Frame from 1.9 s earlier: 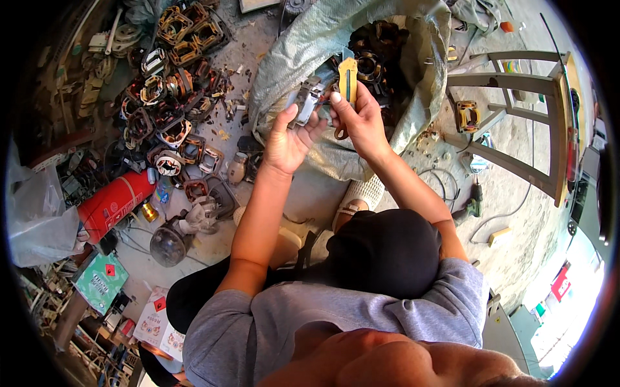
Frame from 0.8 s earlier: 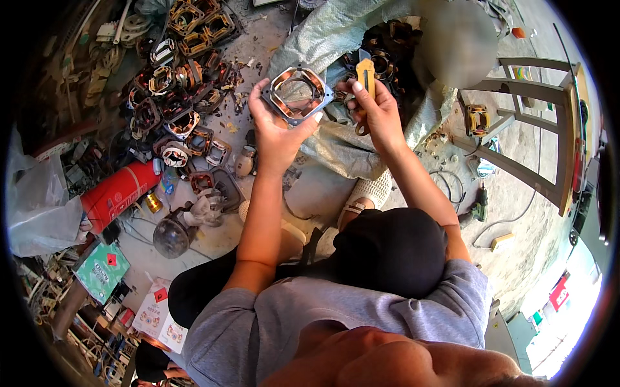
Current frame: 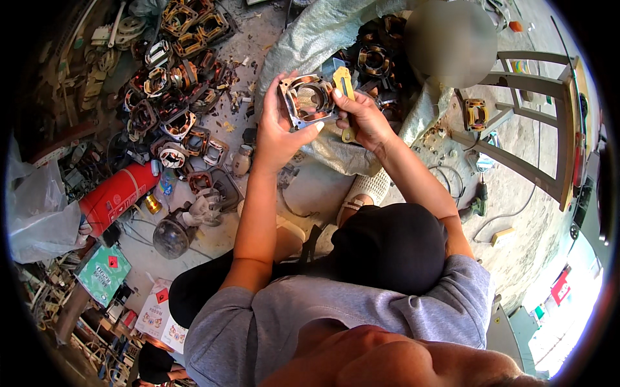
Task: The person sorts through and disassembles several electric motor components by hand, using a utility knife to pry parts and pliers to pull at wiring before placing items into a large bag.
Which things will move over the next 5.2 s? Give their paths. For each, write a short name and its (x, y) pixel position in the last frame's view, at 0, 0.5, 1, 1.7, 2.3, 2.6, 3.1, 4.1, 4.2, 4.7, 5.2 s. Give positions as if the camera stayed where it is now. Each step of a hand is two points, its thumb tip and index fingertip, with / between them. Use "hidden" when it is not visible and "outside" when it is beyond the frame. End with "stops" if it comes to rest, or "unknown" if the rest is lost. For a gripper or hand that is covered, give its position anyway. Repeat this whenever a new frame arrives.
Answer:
yellow utility knife: (344, 87) (357, 88) (335, 97) (318, 115) (317, 121) (318, 123) (318, 122) (318, 117) (318, 117) (319, 126) (322, 114)
square stator with copper coils and white insulation: (308, 101) (315, 102) (293, 104) (275, 104) (282, 104) (282, 104) (282, 109) (285, 111) (285, 112) (284, 112) (280, 115)
left hand: (319, 123)/(286, 73) (325, 124)/(289, 75) (294, 127)/(282, 74) (267, 144)/(266, 71) (275, 135)/(276, 75) (273, 132)/(280, 79) (261, 127)/(277, 81) (259, 126)/(277, 84) (259, 125)/(277, 85) (255, 124)/(275, 85) (243, 128)/(275, 83)
right hand: (335, 90)/(335, 98) (341, 89)/(344, 99) (326, 99)/(320, 111) (315, 123)/(318, 114) (314, 130)/(313, 119) (314, 131)/(316, 123) (313, 128)/(315, 121) (315, 122)/(317, 115) (315, 126)/(317, 118) (315, 131)/(314, 119) (322, 122)/(321, 117)

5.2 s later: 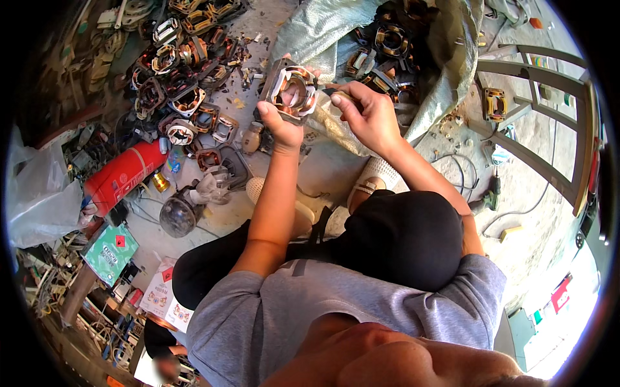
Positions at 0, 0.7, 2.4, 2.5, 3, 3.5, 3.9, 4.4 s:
yellow utility knife: (335, 91) hidden (405, 88) (404, 88) (412, 97) (351, 66) (358, 75) (357, 79)
green-edged stator with golden coils: (165, 60) (165, 60) (187, 52) (190, 51) (250, 50) (296, 44) (294, 52) (306, 62)
left hand: (252, 103)/(286, 59) (262, 91)/(299, 65) (149, 54)/(187, 39) (153, 52)/(189, 39) (224, 39)/(244, 38) (309, 60)/(287, 36) (312, 73)/(290, 48) (301, 66)/(303, 62)
right hand: (335, 99)/(334, 94) (367, 80)/(366, 83) (403, 56)/(396, 65) (402, 56)/(395, 66) (393, 64)/(396, 62) (320, 54)/(320, 51) (321, 63)/(325, 63) (317, 73)/(326, 64)

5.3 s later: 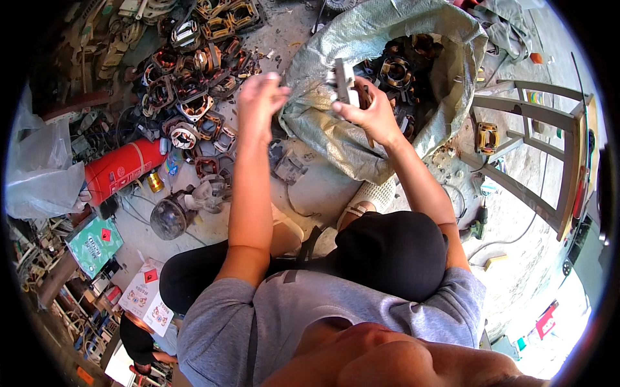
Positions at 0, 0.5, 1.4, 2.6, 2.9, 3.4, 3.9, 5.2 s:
yellow utility knife: (366, 114) (364, 121) (378, 144) (404, 111) (402, 112) (401, 97) (405, 102) (417, 133)
green-edged stator with golden coils: (344, 85) (335, 92) (360, 96) (418, 56) hidden hidden hidden hidden
silver and white stator: (185, 34) (185, 34) (185, 34) (185, 34) (185, 34) (182, 36) (183, 32) (289, 30)
large gray-green woven sack: (386, 89) (386, 89) (386, 89) (390, 77) (382, 76) stops
left hand: (276, 77)/(277, 80) (316, 95)/(318, 81) (244, 81)/(249, 80) (335, 26)/outside (338, 42)/(318, 4) (204, 37)/(184, 28) (199, 32)/(184, 34) (297, 52)/(293, 4)
right hand: (331, 108)/(343, 79) (332, 108)/(335, 101) (370, 90)/(352, 99) (410, 54)/(408, 72) (398, 63)/(403, 59) (386, 87)/(386, 80) (388, 92)/(386, 86) (398, 110)/(396, 103)

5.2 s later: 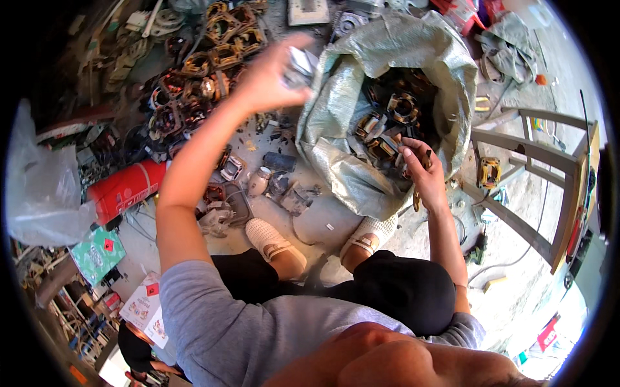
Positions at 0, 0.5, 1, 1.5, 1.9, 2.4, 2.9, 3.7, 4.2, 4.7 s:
yellow utility knife: (422, 172) (411, 169) (417, 175) (405, 171) (405, 175) (405, 181) (401, 179) (403, 179) (401, 185) (391, 182)
silver and white stator: (300, 68) (377, 117) (377, 117) (377, 117) (377, 117) (377, 117) (377, 117) (377, 117) (377, 117) hidden
gray stator with yellow coils: (222, 29) (222, 29) (220, 28) (354, 102) (346, 76) (346, 76) hidden hidden hidden hidden
dark stator with yellow coils: (226, 55) (226, 55) (226, 55) (226, 55) (225, 54) (224, 52) (343, 110) (353, 116) (353, 116) hidden
round stator with copper coils: hidden hidden hidden hidden hidden hidden (233, 78) (233, 78) (237, 76) (374, 117)
left hand: (307, 87)/(304, 35) (275, 45)/(262, 31) (228, 38)/(202, 22) (347, 124)/(345, 69) (255, 54)/(235, 29) (241, 60)/(225, 42) (349, 125)/(341, 81) (227, 97)/(224, 70) (249, 87)/(230, 61) (358, 92)/(342, 54)
right hand: (405, 149)/(403, 140) (394, 152)/(392, 143) (401, 159)/(398, 151) (384, 156)/(382, 149) (384, 163)/(382, 156) (386, 169)/(384, 161) (379, 166)/(377, 157) (383, 168)/(381, 159) (380, 173)/(379, 163) (368, 172)/(367, 162)

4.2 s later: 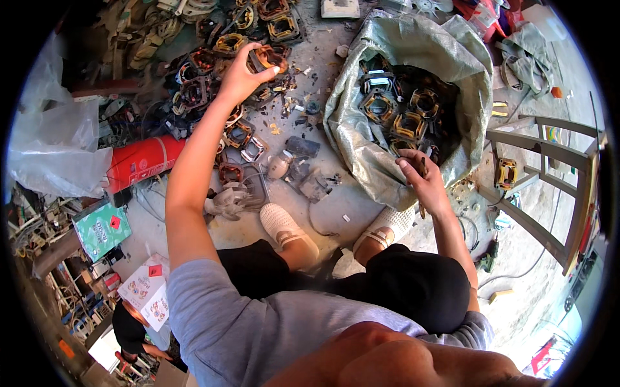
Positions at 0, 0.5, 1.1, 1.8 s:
yellow utility knife: (421, 176) (412, 172) (417, 174) (410, 170)
round stator with copper coils: (267, 60) (398, 107) stops
dark stator with reddish coils: (275, 79) (275, 79) (290, 63) (420, 97)
left hand: (279, 70)/(261, 46) (384, 82)/(369, 47) (307, 70)/(270, 54) (309, 48)/(294, 34)

